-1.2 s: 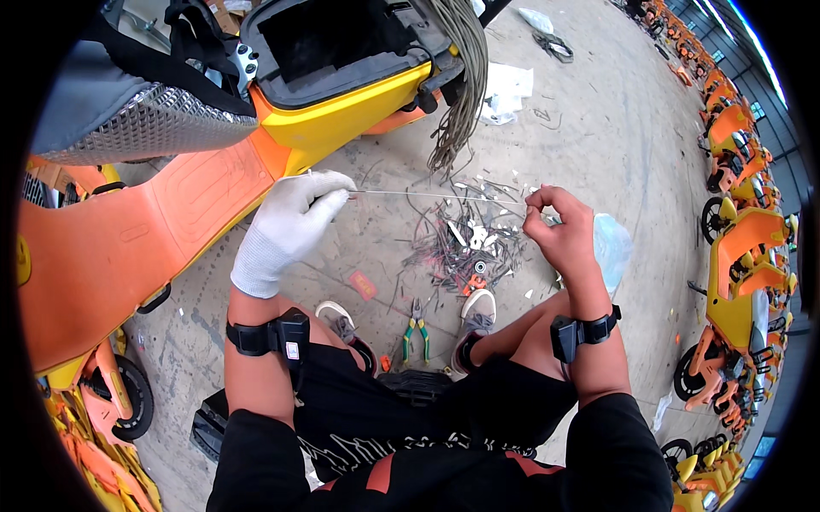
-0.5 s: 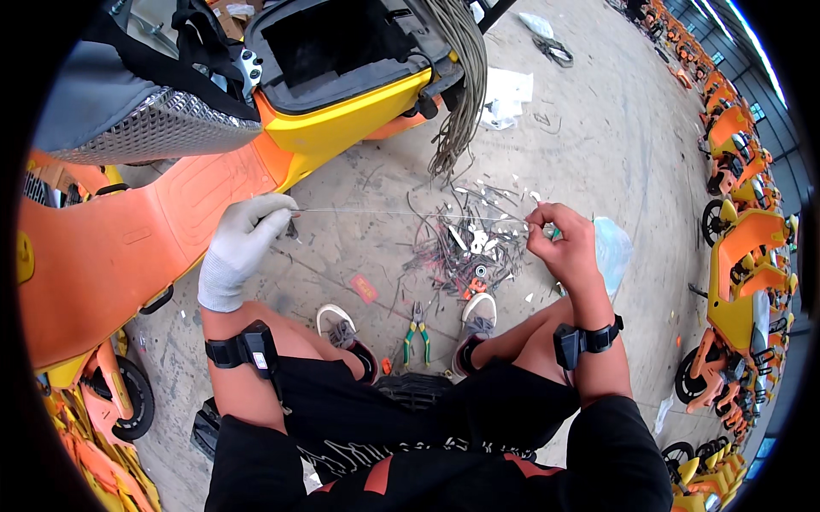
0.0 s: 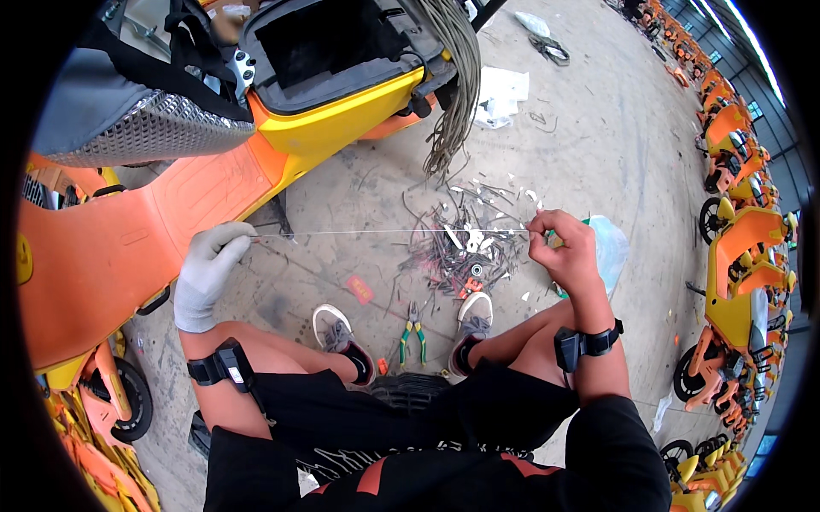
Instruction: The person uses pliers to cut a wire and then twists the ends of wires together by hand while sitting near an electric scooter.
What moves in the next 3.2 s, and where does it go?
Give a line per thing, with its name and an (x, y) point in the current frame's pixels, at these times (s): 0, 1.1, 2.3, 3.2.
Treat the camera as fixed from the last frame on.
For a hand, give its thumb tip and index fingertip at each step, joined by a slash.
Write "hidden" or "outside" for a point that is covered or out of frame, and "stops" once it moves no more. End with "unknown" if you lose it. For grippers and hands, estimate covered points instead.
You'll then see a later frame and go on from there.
thin pale wire: (391, 232) (382, 239) (320, 178) (430, 193)
left hand: (245, 242)/(252, 240) (200, 254)/(207, 252) (294, 184)/(301, 183) (412, 202)/(413, 193)
right hand: (535, 234)/(539, 230) (561, 234)/(563, 231) (548, 186)/(547, 183) (441, 200)/(438, 193)

